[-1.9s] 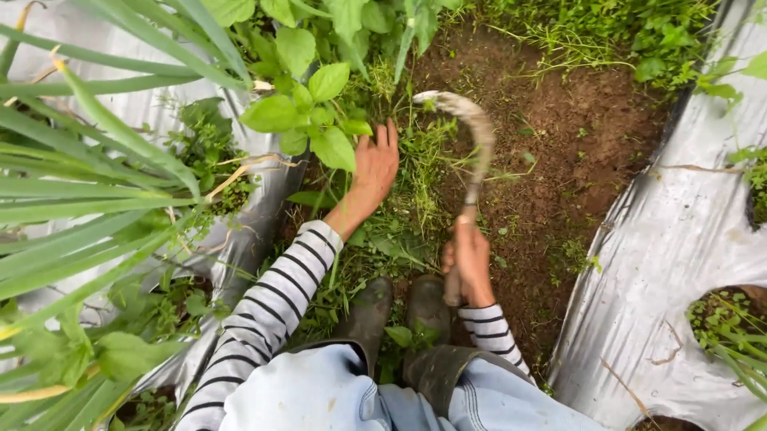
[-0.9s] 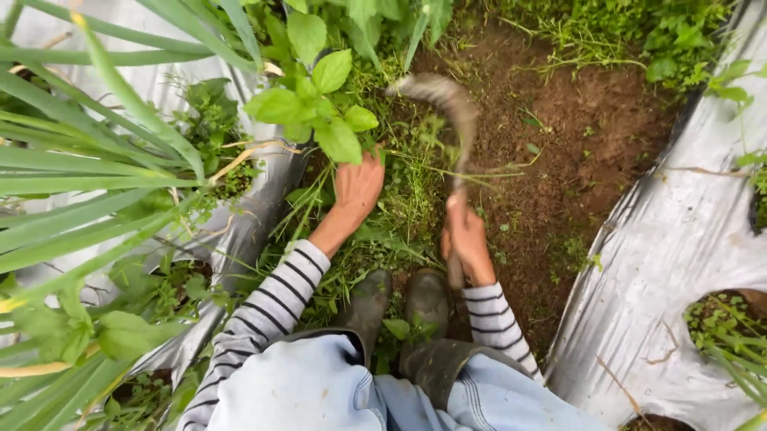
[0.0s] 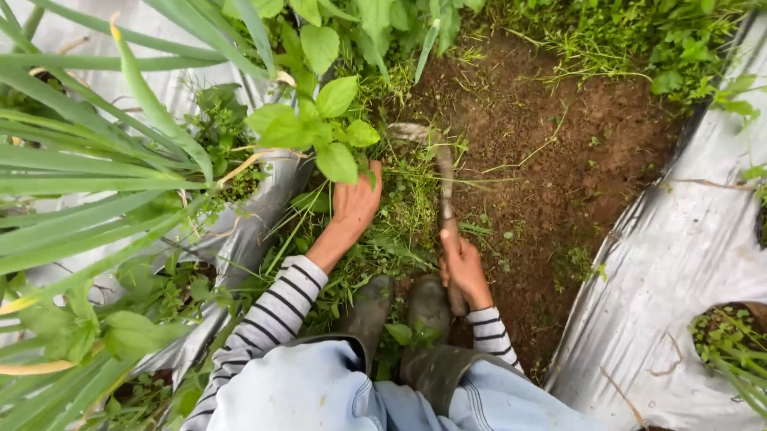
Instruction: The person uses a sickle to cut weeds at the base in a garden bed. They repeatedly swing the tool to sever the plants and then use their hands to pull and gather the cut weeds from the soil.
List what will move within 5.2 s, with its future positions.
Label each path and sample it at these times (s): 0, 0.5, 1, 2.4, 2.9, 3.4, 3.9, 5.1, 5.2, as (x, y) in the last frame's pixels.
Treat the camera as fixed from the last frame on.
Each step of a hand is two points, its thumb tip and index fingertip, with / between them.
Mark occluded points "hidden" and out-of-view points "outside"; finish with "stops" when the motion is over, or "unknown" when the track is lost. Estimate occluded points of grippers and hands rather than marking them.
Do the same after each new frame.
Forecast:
curved sickle with wooden handle: (447, 199) (474, 155) (453, 186) (454, 160) (448, 163) (430, 194) (427, 189) (448, 187) (437, 200)
bunch of cut grassy weeds: (388, 208) (398, 209) (395, 199) (386, 192) (380, 197) (380, 202) (378, 213) stops
broad-leaved weed plant: (316, 125) (328, 102) (322, 101) (285, 134) (268, 188) (276, 227) (270, 244) (262, 270) (245, 268)
left hand: (365, 180)/(370, 172) (389, 174)/(411, 131) (391, 150)/(397, 141) (367, 136)/(360, 105) (366, 162)/(365, 152) (360, 176)/(363, 160) (361, 194)/(369, 176) (354, 176)/(352, 165) (352, 181)/(352, 168)
right hand: (447, 234)/(441, 259) (460, 188)/(459, 201) (452, 205)/(446, 227) (448, 194)/(441, 212) (439, 190)/(435, 206) (431, 222)/(428, 242) (427, 218)/(428, 237) (443, 217)/(435, 233) (436, 227)/(434, 248)

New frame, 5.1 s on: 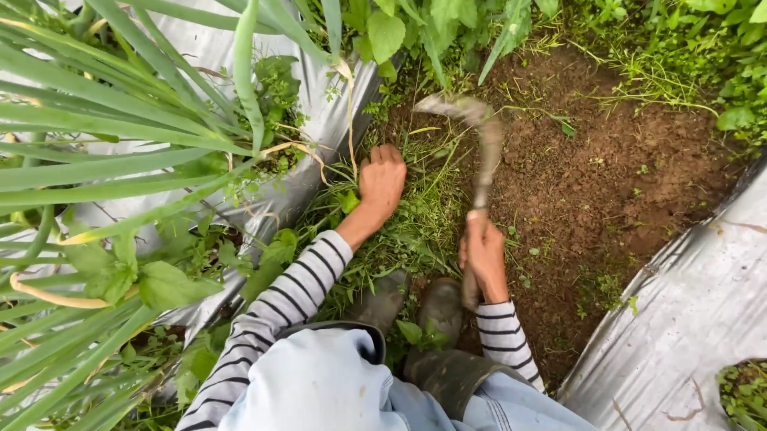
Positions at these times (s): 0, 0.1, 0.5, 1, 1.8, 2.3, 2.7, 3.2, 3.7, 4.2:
curved sickle with wooden handle: (483, 189) (470, 200) (485, 193) (450, 198) (464, 177) (460, 194) (466, 201) (511, 178) (470, 215) (488, 183)
bunch of cut grassy weeds: (407, 206) (405, 203) (398, 205) (392, 202) (399, 202) (399, 208) (394, 223) stops
left hand: (389, 163)/(388, 152) (386, 168)/(388, 155) (375, 172)/(382, 160) (368, 175)/(373, 161) (389, 167)/(382, 153) (387, 180)/(395, 165) (436, 230)/(415, 179) (423, 237)/(427, 206) (413, 222)/(422, 192) (395, 207)/(413, 183)
right hand: (473, 219)/(462, 233) (465, 228)/(458, 248) (476, 222)/(461, 241) (449, 224)/(446, 245) (457, 211)/(458, 224) (457, 227)/(469, 229) (466, 237)/(486, 239) (495, 218)/(494, 232) (471, 240)/(459, 272) (479, 206)/(471, 236)

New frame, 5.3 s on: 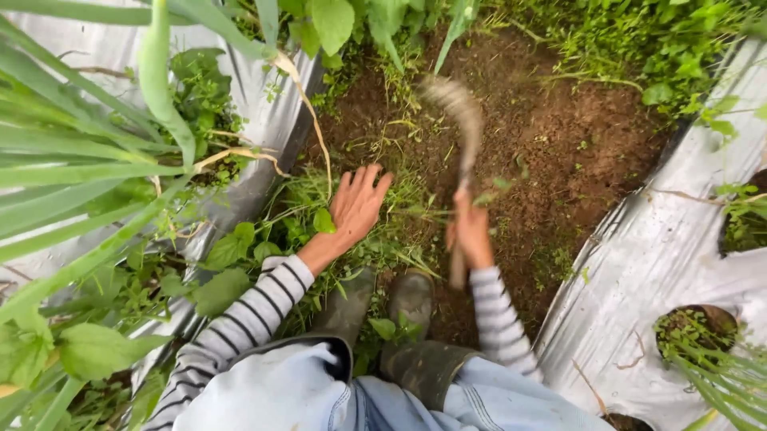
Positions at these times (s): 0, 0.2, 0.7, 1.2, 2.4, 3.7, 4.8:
curved sickle with wooden handle: (466, 170) (480, 161) (475, 168) (443, 204) (531, 151) (524, 200) (616, 232)
bunch of cut grassy weeds: (360, 218) (357, 219) (364, 218) (356, 217) (375, 217) (427, 194) (427, 194)
left hand: (364, 199)/(388, 179) (365, 202)/(385, 181) (416, 223)/(405, 167) (392, 217)/(393, 169) (412, 218)/(417, 186) (429, 167)/(410, 143) (490, 182)/(489, 163)
right hand: (461, 191)/(451, 219) (472, 183)/(456, 208) (465, 190)/(451, 208) (440, 227)/(430, 249) (512, 167)/(489, 182) (498, 220)/(479, 234) (555, 239)/(543, 245)

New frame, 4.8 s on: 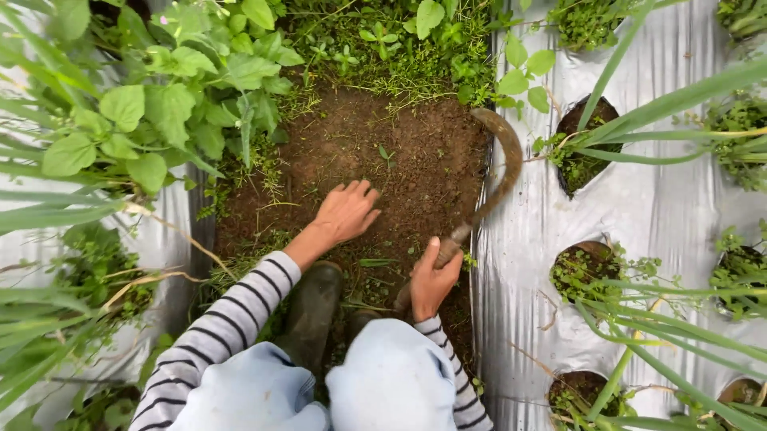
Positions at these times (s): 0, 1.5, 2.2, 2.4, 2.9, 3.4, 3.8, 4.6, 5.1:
curved sickle with wooden handle: (482, 213) (490, 173) (484, 185) (478, 201) (482, 196) (452, 184) (446, 177) (452, 152) (451, 146)
small clump of leafy weeds: (449, 84) (449, 84) (427, 106) (429, 106) (396, 111) (371, 111) (360, 122) (324, 99) (324, 99)
left hand: (378, 214)/(372, 198) (456, 86)/(492, 63) (451, 121)/(452, 120) (447, 122)/(446, 126) (415, 131)/(422, 128) (396, 149)/(406, 139) (393, 176)/(406, 160) (381, 201)/(398, 164) (384, 204)/(411, 171)
right hand: (436, 240)/(434, 248) (456, 198)/(451, 211) (458, 218)/(464, 237) (454, 227)/(452, 249) (456, 224)/(452, 243) (432, 208)/(430, 221) (427, 196)/(427, 208) (433, 171)/(432, 183) (433, 164)/(427, 178)

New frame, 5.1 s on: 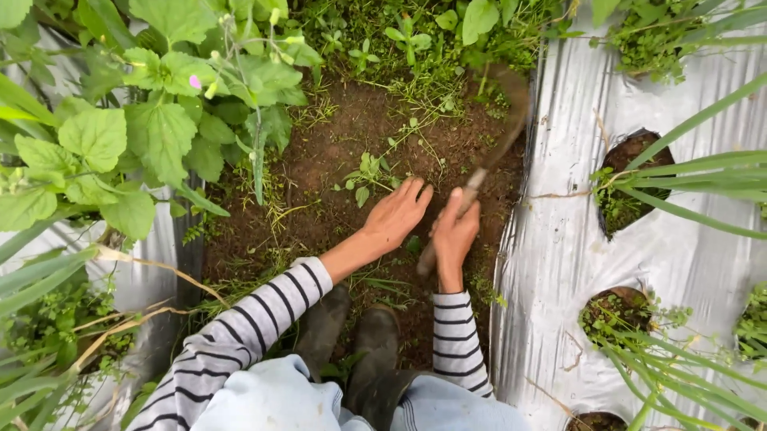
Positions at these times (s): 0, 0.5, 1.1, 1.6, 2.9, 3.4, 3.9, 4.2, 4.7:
curved sickle with wooden handle: (482, 172) (453, 211) (472, 172) (464, 146) (430, 214) (456, 192) (459, 205) (459, 211) (429, 208)
small clump of leafy weeds: (378, 171) (378, 171) (378, 171) (378, 171) (378, 171) (378, 171) (392, 155) (372, 164) (329, 184)
left hand: (394, 223)/(427, 189) (389, 223)/(419, 189) (388, 197)/(406, 175) (404, 194)/(409, 178) (392, 205)/(413, 193) (400, 203)/(417, 190) (413, 179)/(437, 136) (392, 162)/(406, 146) (349, 182)/(353, 165)
right hand: (461, 193)/(450, 204) (435, 234)/(418, 247) (450, 193)/(436, 205) (446, 164)/(439, 177) (418, 238)/(404, 256) (442, 207)/(425, 224) (440, 233)/(427, 243) (437, 239)/(428, 245) (417, 229)/(404, 245)

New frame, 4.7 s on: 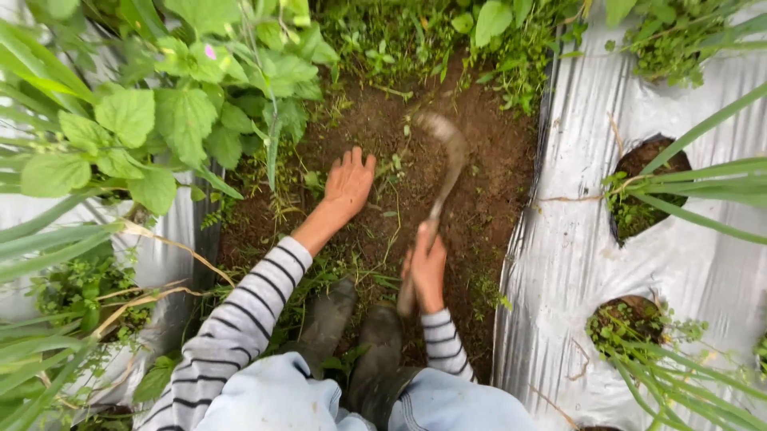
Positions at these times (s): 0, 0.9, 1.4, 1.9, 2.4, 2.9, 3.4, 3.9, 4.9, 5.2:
curved sickle with wooden handle: (439, 206) (528, 215) (575, 94) (586, 119) (573, 140) (557, 128) (558, 151) (535, 150) (498, 132) (549, 116)
left hand: (362, 178)/(367, 162) (433, 212)/(432, 197) (505, 144)/(535, 117) (501, 70)/(523, 43) (481, 66)/(490, 62) (469, 64)/(481, 57) (447, 59)/(456, 55) (447, 75)/(457, 68) (439, 100)/(452, 98) (437, 105)/(450, 102)
right hand: (425, 226)/(411, 242) (488, 246)/(478, 257) (554, 124)/(550, 157) (566, 152)/(568, 180) (546, 178)/(545, 206) (538, 164)/(535, 187) (535, 190)/(531, 209) (507, 181)/(508, 208) (467, 157)/(467, 177) (508, 145)/(499, 158)

